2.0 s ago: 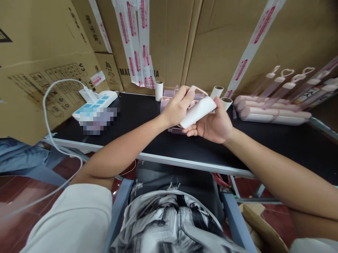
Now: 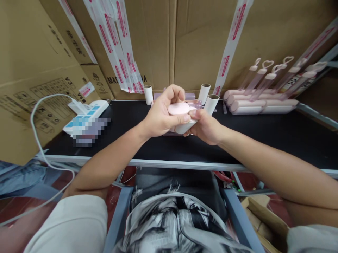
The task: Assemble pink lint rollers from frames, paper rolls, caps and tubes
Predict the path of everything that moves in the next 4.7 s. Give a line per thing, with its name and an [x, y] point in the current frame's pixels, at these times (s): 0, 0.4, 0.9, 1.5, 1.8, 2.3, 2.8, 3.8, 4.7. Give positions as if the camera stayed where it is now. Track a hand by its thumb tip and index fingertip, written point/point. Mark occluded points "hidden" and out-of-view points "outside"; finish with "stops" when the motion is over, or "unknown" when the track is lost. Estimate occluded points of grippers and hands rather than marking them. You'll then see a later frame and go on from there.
pink roller frame with white paper roll: [184, 124] [180, 126] [180, 127] [173, 102] [163, 97] [161, 100] [163, 101] [166, 104] [167, 105]
flat pink end cap: [178, 108] [179, 108] [179, 109] [171, 79] [165, 73] [165, 81] [168, 84] [172, 89] [174, 91]
translucent purple handle tube: [173, 134] [173, 134] [173, 134] [173, 134] [173, 133] [179, 114] [180, 115] [180, 117] [180, 118]
left hand: [197, 120]/[183, 103] [194, 130]/[188, 102] [196, 128]/[190, 104] [180, 102]/[183, 98] [159, 79]/[168, 92] [165, 86]/[165, 90] [170, 92]/[166, 92] [179, 100]/[167, 96] [180, 100]/[169, 97]
right hand: [186, 111]/[181, 120] [192, 103]/[169, 119] [189, 102]/[168, 115] [190, 104]/[177, 112] [177, 137]/[172, 130] [184, 120]/[178, 114] [182, 119]/[177, 115] [181, 119]/[174, 115] [182, 119]/[175, 118]

